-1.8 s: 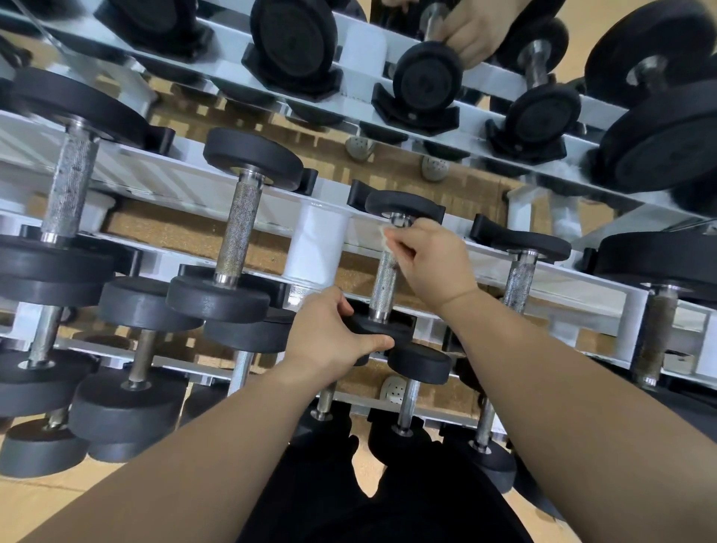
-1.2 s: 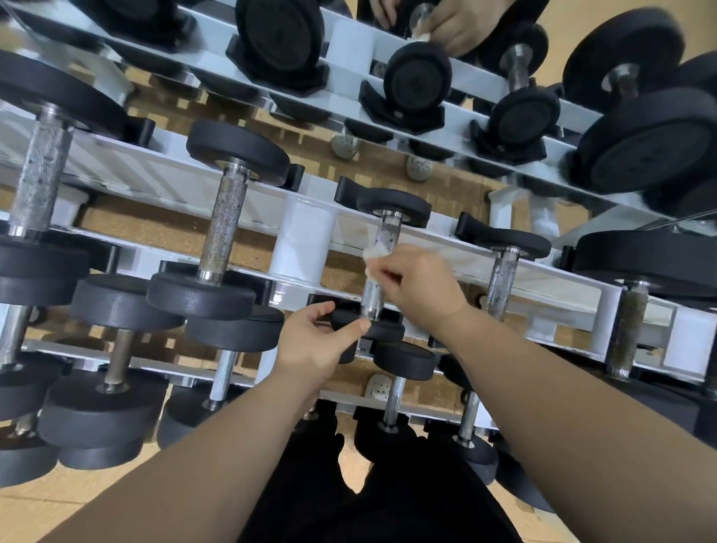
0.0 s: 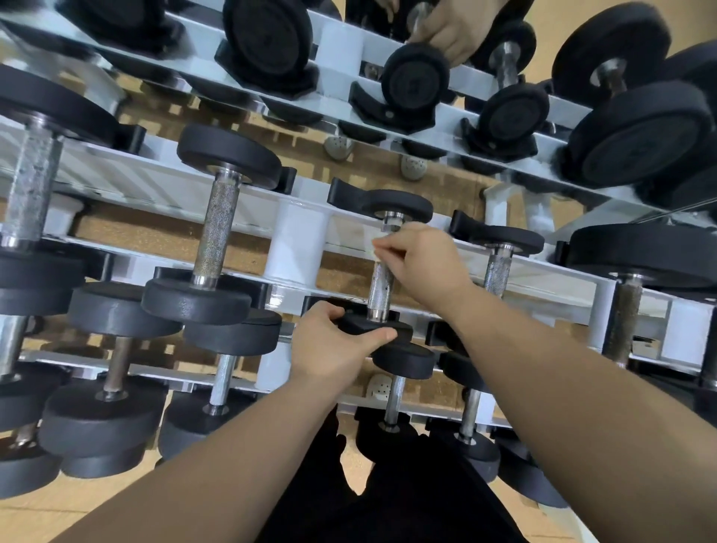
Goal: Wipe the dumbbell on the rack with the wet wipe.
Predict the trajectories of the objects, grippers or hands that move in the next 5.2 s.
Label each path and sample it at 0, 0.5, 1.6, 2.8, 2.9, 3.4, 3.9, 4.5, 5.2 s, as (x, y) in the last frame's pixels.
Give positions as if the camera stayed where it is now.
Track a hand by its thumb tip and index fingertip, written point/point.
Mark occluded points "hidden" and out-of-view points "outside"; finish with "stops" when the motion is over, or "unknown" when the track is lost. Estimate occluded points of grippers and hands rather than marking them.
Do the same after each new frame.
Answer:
small crumpled white wet wipe: (380, 241) (364, 247) (361, 234) (347, 276) (345, 283) (355, 275) (372, 256) (384, 290) (278, 333)
small black dumbbell with thin plates: (383, 272) (365, 268) (349, 263) (338, 255) (338, 255) (365, 261) (375, 267) (367, 262) (369, 261)
left hand: (395, 328)/(347, 313) (380, 330)/(355, 304) (367, 331)/(316, 323) (334, 328)/(291, 297) (334, 328)/(291, 297) (389, 330)/(345, 312) (374, 338)/(364, 321) (346, 341)/(331, 314) (196, 375)/(166, 351)
right hand: (376, 248)/(373, 250) (367, 255)/(363, 249) (363, 237)/(364, 236) (345, 283)/(347, 286) (344, 289)/(345, 291) (358, 277)/(358, 276) (375, 256)/(367, 252) (390, 286)/(385, 287) (279, 334)/(274, 339)

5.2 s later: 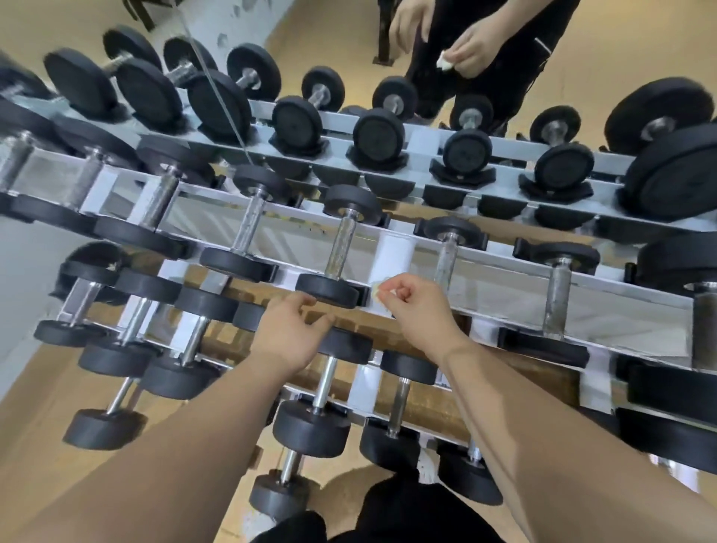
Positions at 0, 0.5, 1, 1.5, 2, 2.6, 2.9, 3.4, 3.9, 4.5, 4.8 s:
small crumpled white wet wipe: (381, 289) (318, 307) (336, 253) (333, 238) (331, 245) (332, 241) (333, 248) (327, 257) (337, 260) (347, 224) (333, 265)
left hand: (331, 313)/(314, 302) (262, 292)/(261, 283) (307, 241)/(313, 254) (300, 240)/(308, 254) (299, 246)/(306, 254) (299, 245)/(307, 254) (299, 245)/(309, 255) (322, 277)/(305, 268) (349, 283)/(311, 260) (357, 283)/(319, 259) (342, 286)/(315, 269)
right hand: (382, 290)/(379, 293) (321, 307)/(320, 312) (339, 257)/(337, 254) (339, 240)/(335, 242) (336, 249)/(333, 251) (333, 243)/(335, 248) (334, 254)/(333, 256) (331, 261)/(329, 262) (339, 257)/(338, 258) (347, 220)/(347, 223) (336, 269)/(334, 266)

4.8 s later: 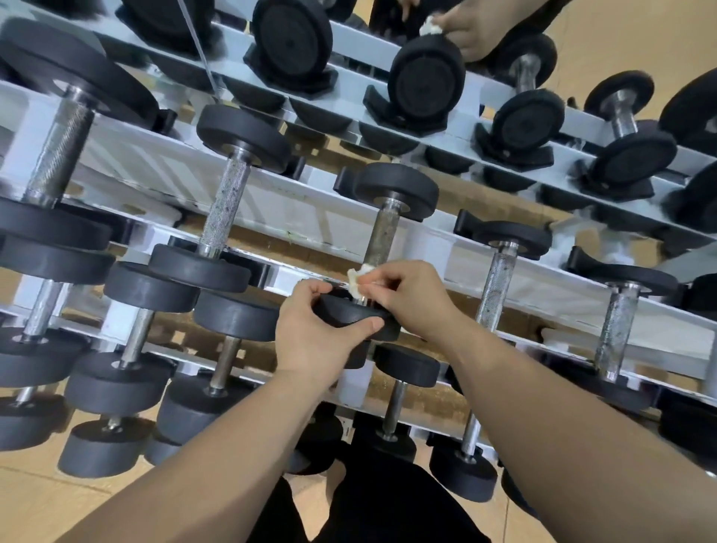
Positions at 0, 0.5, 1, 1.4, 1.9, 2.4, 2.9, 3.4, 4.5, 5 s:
small crumpled white wet wipe: (358, 281) (360, 268) (346, 260) (363, 213) (370, 216) (365, 220) (351, 234) (357, 239) (365, 264) (383, 234)
black dumbbell with brownish tarnished handle: (376, 250) (368, 246) (353, 242) (347, 239) (353, 241) (353, 242) (356, 241) (365, 249) (386, 255) (391, 258)
left hand: (381, 322)/(335, 288) (407, 336)/(323, 277) (379, 324)/(307, 268) (346, 323)/(309, 267) (363, 327)/(315, 270) (362, 326)/(316, 269) (374, 326)/(314, 265) (395, 327)/(314, 268) (403, 330)/(360, 300) (416, 340)/(376, 313)
right hand: (363, 286)/(359, 282) (363, 277)/(361, 273) (348, 265)/(350, 265) (366, 218)/(366, 214) (371, 220)/(370, 217) (365, 219)/(368, 221) (356, 241)/(353, 242) (365, 245)/(358, 244) (375, 253)/(374, 266) (392, 234)/(387, 232)

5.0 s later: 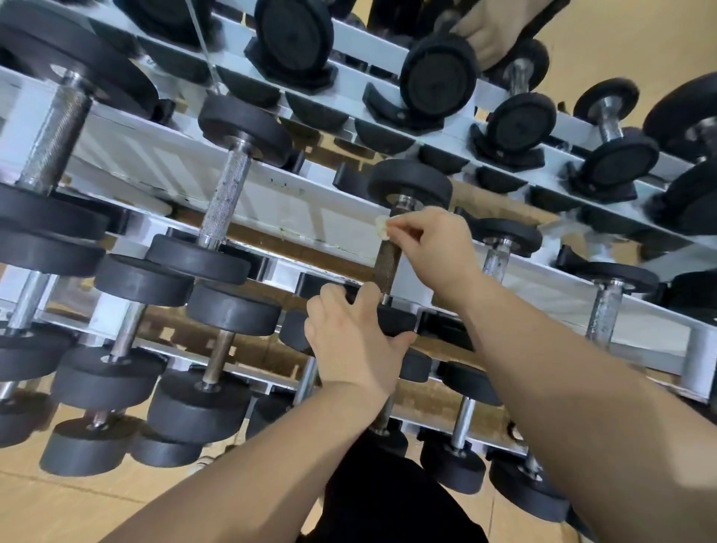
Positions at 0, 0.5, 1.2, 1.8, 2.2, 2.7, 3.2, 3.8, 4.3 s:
small crumpled white wet wipe: (383, 228) (355, 270) (185, 284) (235, 206) (221, 161) (217, 160) (219, 156) (205, 203) (203, 213)
black dumbbell with brownish tarnished handle: (390, 252) (370, 242) stops
left hand: (414, 331)/(376, 305) (364, 321)/(338, 285) (118, 300)/(119, 276) (166, 171)/(187, 206) (152, 176)/(178, 198) (146, 171)/(178, 206) (144, 171)/(175, 210) (149, 174)/(176, 204) (146, 171)/(179, 205)
right hand: (391, 229)/(386, 226) (362, 272)/(355, 271) (194, 284)/(193, 289) (243, 203)/(237, 198) (230, 168)/(222, 160) (225, 162)/(221, 157) (228, 162)/(225, 154) (210, 209)/(204, 200) (210, 216)/(205, 211)

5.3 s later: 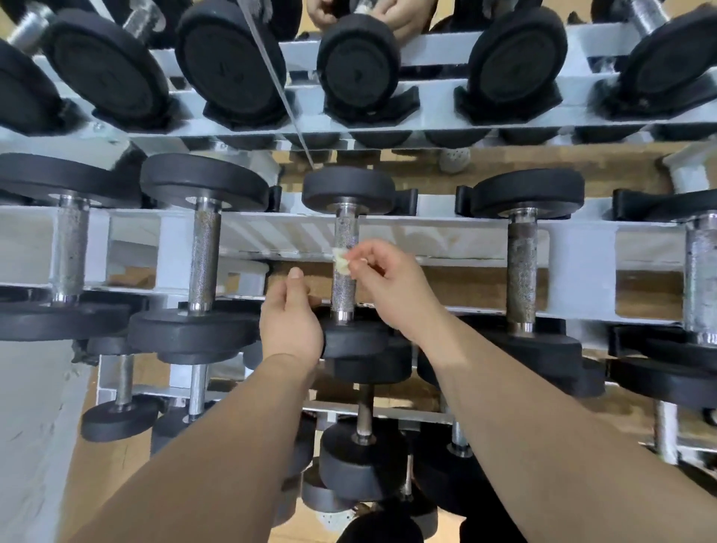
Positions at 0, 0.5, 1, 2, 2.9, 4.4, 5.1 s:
small crumpled white wet wipe: (342, 262) (344, 267) (352, 268) (355, 228) (357, 265) (348, 240) (346, 266)
black dumbbell with speckled silver handle: (345, 264) (347, 263) (348, 264) (345, 264) (355, 266) (369, 273) (367, 258)
left hand: (289, 268)/(311, 284) (300, 271)/(320, 288) (297, 271)/(317, 291) (292, 274)/(309, 294) (332, 322)/(329, 308) (381, 331)/(321, 309) (378, 331)/(313, 303)
right hand: (353, 262)/(345, 259) (357, 266)/(349, 264) (360, 270)/(355, 266) (349, 224)/(352, 227) (360, 262)/(357, 260) (344, 238)/(360, 245) (344, 304)/(358, 308)

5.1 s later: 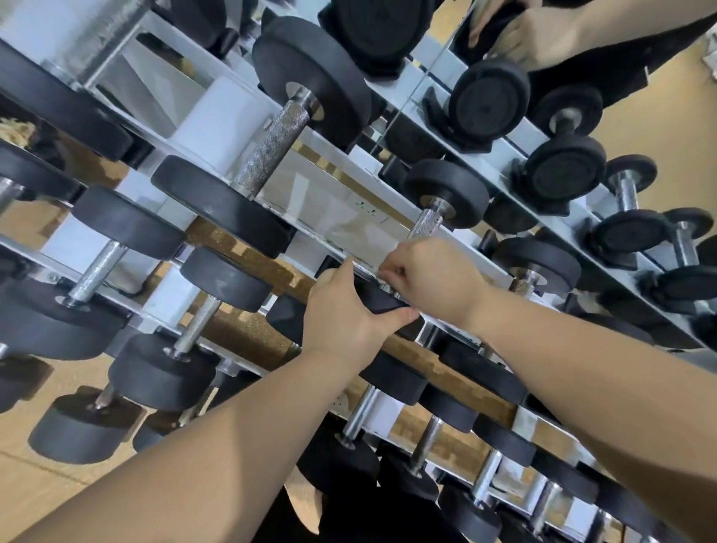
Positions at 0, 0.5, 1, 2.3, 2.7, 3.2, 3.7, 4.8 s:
small crumpled white wet wipe: (397, 240) (388, 254) (401, 284) (142, 413) (105, 408) (142, 294) (278, 184) (250, 153)
left hand: (417, 307)/(348, 254) (398, 300)/(350, 265) (381, 291)/(319, 265) outside outside (29, 209)/(63, 184) (197, 136)/(208, 159) (201, 142)/(202, 164)
right hand: (383, 270)/(384, 280) (395, 253)/(390, 247) (410, 281)/(400, 282) (162, 418)/(148, 412) (112, 416)/(117, 406) (150, 302)/(159, 287) (285, 193)/(282, 183) (260, 159)/(258, 149)

